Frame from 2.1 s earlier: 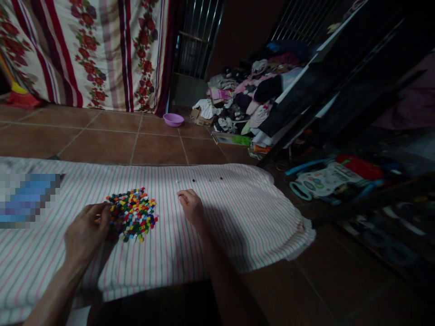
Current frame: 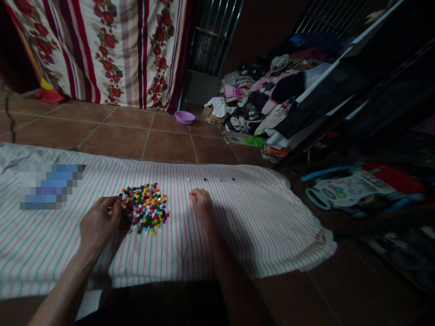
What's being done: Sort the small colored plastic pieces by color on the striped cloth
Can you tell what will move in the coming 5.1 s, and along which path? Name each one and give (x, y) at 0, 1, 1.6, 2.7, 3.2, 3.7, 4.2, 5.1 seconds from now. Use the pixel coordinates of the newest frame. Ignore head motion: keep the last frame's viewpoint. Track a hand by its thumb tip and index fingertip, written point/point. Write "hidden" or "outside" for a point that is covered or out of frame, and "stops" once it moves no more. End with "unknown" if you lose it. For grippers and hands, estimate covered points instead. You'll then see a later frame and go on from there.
small blue plastic piece: (190, 194) (192, 195) (229, 190) (239, 192) stops
left hand: (117, 200)/(119, 201) (119, 200)/(121, 202) (119, 200)/(121, 202) (120, 201)/(121, 205) (115, 203)/(117, 205) (117, 203)/(119, 203) (110, 213)/(117, 205) (110, 222)/(110, 207)
right hand: (192, 196)/(189, 196) (197, 198)/(191, 198) (231, 193)/(227, 190) (242, 197)/(237, 194) (244, 198)/(238, 194) (221, 195)/(219, 190) (170, 208)/(163, 205) (171, 205)/(169, 204)

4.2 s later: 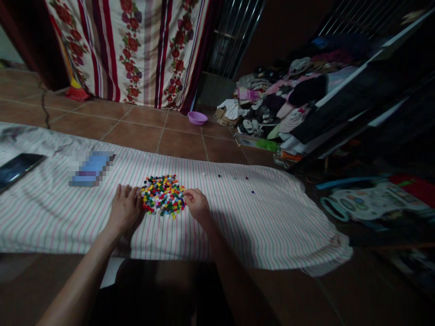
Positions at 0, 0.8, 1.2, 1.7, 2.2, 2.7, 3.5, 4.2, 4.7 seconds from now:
small green plastic piece: hidden (186, 194) (215, 191) (238, 191) stops
small pink plastic piece: hidden hidden (190, 206) (190, 206) (190, 206) (190, 206) (190, 206) (190, 206) (220, 188)
left hand: (138, 197)/(142, 190) (137, 204)/(136, 192) stops
right hand: (187, 198)/(182, 195) (189, 196)/(187, 194) (217, 194)/(215, 192) (242, 195)/(237, 191) (241, 195)/(234, 191) (241, 197)/(234, 192) (224, 192)/(221, 189) (191, 207)/(189, 206) (222, 192)/(218, 188)

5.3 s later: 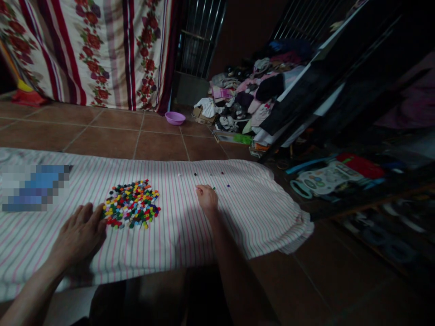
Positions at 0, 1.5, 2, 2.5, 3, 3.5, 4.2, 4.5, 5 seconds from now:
right hand: (199, 190)/(196, 188) (200, 191)/(195, 188) (194, 191)/(189, 188) (163, 204)/(159, 203) (159, 206)/(153, 205) (160, 206)/(153, 205) (161, 211)/(154, 211) stops

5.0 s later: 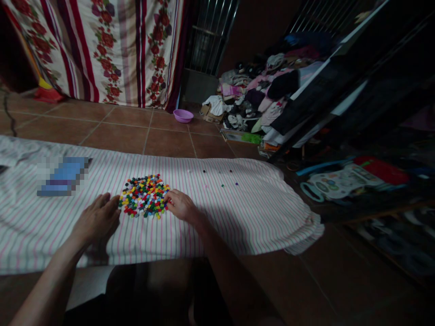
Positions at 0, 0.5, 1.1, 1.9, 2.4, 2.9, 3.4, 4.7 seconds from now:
small black plastic piece: hidden (166, 197) (205, 173) stops
small red plastic piece: hidden hidden (170, 203) (170, 203) (170, 203) (170, 203) (170, 202) (194, 186)
left hand: (117, 208)/(119, 198) (117, 208)/(120, 197) (118, 207)/(119, 197) (118, 208)/(120, 197) (118, 208)/(120, 197) (115, 206)/(118, 196) (111, 210)/(107, 200) (109, 209)/(106, 205)
right hand: (170, 204)/(165, 203) (170, 202)/(167, 199) (208, 176)/(204, 173) (210, 173)/(205, 171) (209, 174)/(204, 171) (174, 202)/(171, 199) (171, 205)/(168, 203) (197, 188)/(193, 186)

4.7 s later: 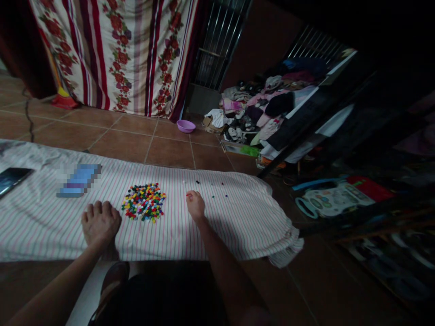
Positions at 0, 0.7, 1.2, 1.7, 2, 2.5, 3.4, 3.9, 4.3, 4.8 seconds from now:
small yellow plastic piece: hidden hidden hidden hidden hidden hidden hidden hidden (159, 207) (210, 206)
right hand: (190, 198)/(186, 196) (189, 199)/(187, 198) (189, 202)/(187, 200) (168, 213)/(164, 211) (163, 214)/(160, 211) (159, 215)/(156, 212) (157, 212)/(155, 211) (159, 210)/(155, 210) (160, 209)/(158, 207) (208, 208)/(206, 205)

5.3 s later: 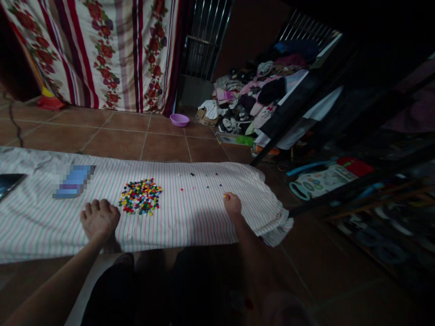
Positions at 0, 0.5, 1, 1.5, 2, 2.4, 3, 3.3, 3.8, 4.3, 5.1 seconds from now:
small white plastic piece: hidden hidden hidden hidden hidden hidden hidden hidden (152, 199) (160, 194) (184, 175)
right hand: (227, 198)/(224, 196) (227, 198)/(224, 196) (226, 198)/(223, 196) (227, 199)/(226, 195) (206, 196)/(202, 193) (160, 204)/(154, 202) (153, 202)/(150, 200) (152, 201)/(150, 199) (153, 201)/(152, 200) (159, 196)/(159, 194) (186, 176)/(183, 174)

